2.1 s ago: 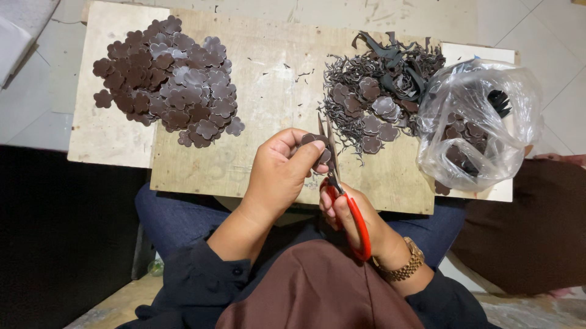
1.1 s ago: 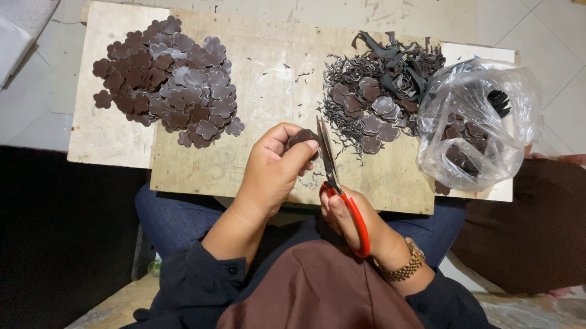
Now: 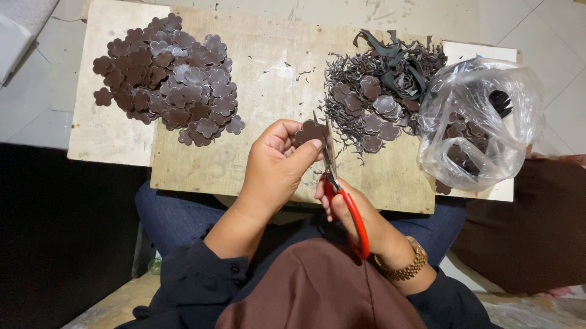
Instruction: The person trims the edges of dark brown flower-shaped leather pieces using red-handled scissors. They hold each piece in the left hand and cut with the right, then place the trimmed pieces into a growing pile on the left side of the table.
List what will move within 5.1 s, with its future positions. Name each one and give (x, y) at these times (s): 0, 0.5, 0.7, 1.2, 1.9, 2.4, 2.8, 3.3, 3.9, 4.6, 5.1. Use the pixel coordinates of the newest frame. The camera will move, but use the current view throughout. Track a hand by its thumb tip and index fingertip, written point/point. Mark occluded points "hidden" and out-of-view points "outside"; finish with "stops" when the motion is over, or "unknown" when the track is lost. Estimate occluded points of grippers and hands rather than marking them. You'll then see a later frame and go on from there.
brown leather flower piece: (311, 135) (315, 136) (315, 135) (310, 135) (316, 133) (312, 133) (316, 135) (316, 136) (320, 144) (319, 148) (327, 150)
left hand: (316, 143)/(314, 135) (318, 144)/(315, 136) (318, 142)/(314, 136) (315, 142)/(310, 135) (318, 141)/(313, 135) (311, 140)/(303, 130) (316, 143)/(308, 130) (315, 141)/(309, 131) (317, 148)/(314, 147) (318, 147)/(312, 142) (322, 150)/(318, 146)
right hand: (336, 196)/(317, 197) (339, 195)/(315, 197) (337, 194)/(314, 198) (336, 193)/(323, 205) (339, 193)/(323, 204) (337, 197)/(324, 208) (340, 198)/(325, 206) (338, 195)/(327, 208) (342, 205)/(321, 208) (341, 209)/(320, 209) (352, 212)/(323, 208)

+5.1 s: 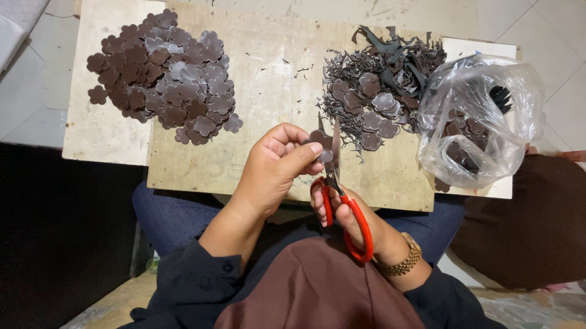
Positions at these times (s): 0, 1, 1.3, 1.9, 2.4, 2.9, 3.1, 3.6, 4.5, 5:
left hand: (314, 147)/(310, 143) (319, 150)/(316, 147) (317, 151)/(315, 146) (319, 153)/(319, 151) (317, 151)/(316, 151) (314, 147)/(315, 144) (315, 149)/(318, 148) (316, 147)/(316, 144) (319, 155)/(319, 153) (317, 155)/(317, 151)

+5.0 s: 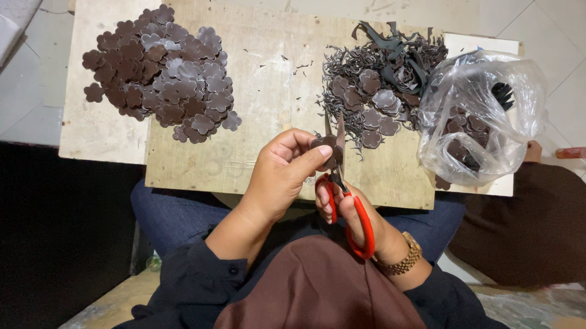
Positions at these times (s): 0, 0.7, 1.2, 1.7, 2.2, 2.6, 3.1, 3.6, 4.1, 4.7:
brown leather flower piece: (327, 152) (326, 151) (326, 150) (317, 150) (314, 147) (311, 145) (311, 145) (303, 141) (298, 137) (311, 142)
left hand: (322, 150)/(322, 147) (324, 149)/(318, 149) (323, 148)/(316, 146) (316, 144)/(313, 142) (313, 141)/(311, 140) (312, 141)/(308, 138) (312, 141)/(309, 139) (308, 137)/(303, 135) (305, 134)/(306, 129) (306, 140)/(310, 131)
right hand: (348, 198)/(323, 204) (344, 199)/(318, 202) (339, 194)/(326, 203) (338, 195)/(327, 207) (337, 195)/(328, 208) (336, 195)/(327, 208) (338, 195)/(329, 210) (336, 197)/(330, 213) (331, 192)/(329, 205) (330, 187)/(339, 191)

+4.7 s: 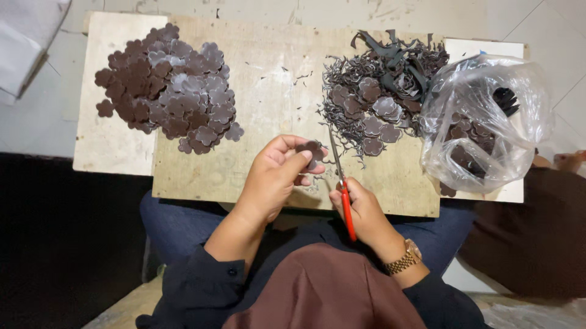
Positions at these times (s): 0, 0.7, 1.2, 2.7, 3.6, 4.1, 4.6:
red-handled scissors: (342, 184) (336, 198) (338, 198) (345, 193) stops
brown leather flower piece: (311, 154) (315, 156) (313, 150) (321, 150) (319, 156) (327, 161) (321, 158)
left hand: (306, 152)/(311, 143) (317, 162)/(314, 152) (315, 156)/(314, 150) (323, 155)/(317, 150) (322, 159)/(321, 155) (326, 163)/(325, 162) (323, 158)/(324, 158)
right hand: (331, 193)/(339, 197) (324, 222)/(320, 206) (330, 230)/(321, 200) (353, 211)/(340, 223) (354, 222)/(323, 215) (353, 211)/(328, 214) (349, 212)/(329, 218)

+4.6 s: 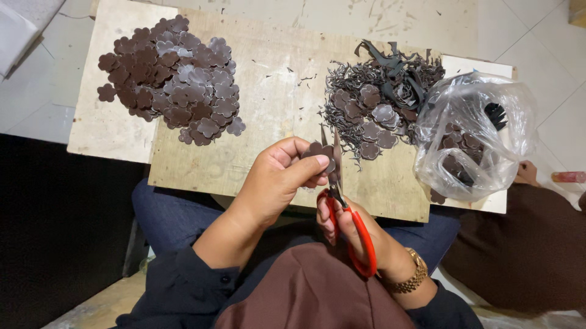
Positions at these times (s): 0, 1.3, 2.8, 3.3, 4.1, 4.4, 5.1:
red-handled scissors: (337, 196) (338, 197) (336, 197) (333, 198) (332, 201) (336, 193) (351, 187)
brown leather flower piece: (320, 158) (323, 161) (314, 154) (307, 150) (302, 149) (301, 142) (256, 129)
left hand: (322, 158)/(322, 159) (324, 161)/(319, 166) (313, 150)/(312, 157) (308, 147)/(309, 150) (306, 147)/(306, 149) (297, 144)/(307, 137) (253, 130)/(258, 131)
right hand: (345, 214)/(322, 220) (347, 211)/(326, 221) (338, 211)/(328, 223) (330, 209)/(324, 222) (324, 209)/(323, 224) (332, 203)/(330, 219) (340, 193)/(357, 191)

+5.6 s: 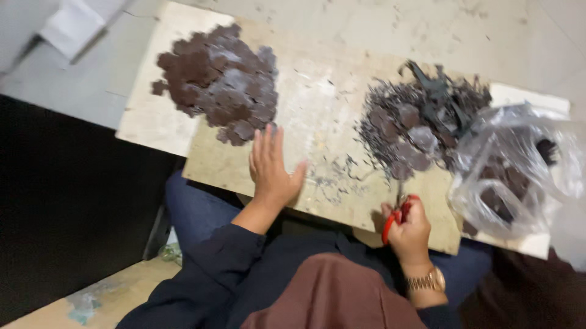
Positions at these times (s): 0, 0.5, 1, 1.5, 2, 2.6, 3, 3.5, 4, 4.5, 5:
red-handled scissors: (398, 208) (443, 200) (437, 189) (419, 180) (412, 178) (413, 177) (411, 180) (404, 161) (399, 145) (400, 134) (399, 132)
brown leather flower piece: hidden hidden hidden hidden (427, 110) (433, 112) (372, 141) stops
left hand: (305, 162)/(275, 125) (363, 201)/(337, 143) (401, 164)/(379, 117) (415, 159)/(424, 133) (413, 153)/(423, 133) (410, 139)/(420, 123) (346, 149)/(343, 131) (347, 148)/(326, 118) (357, 141)/(330, 111) (361, 132)/(333, 100) (362, 128)/(332, 96)
right hand: (384, 205)/(399, 204) (422, 195)/(430, 199) (417, 185)/(424, 191) (401, 176)/(411, 175) (398, 175)/(408, 173) (397, 175)/(407, 172) (395, 176)/(405, 175) (391, 166)/(403, 170) (391, 154)/(404, 153) (391, 139)/(409, 132) (389, 140)/(405, 136)

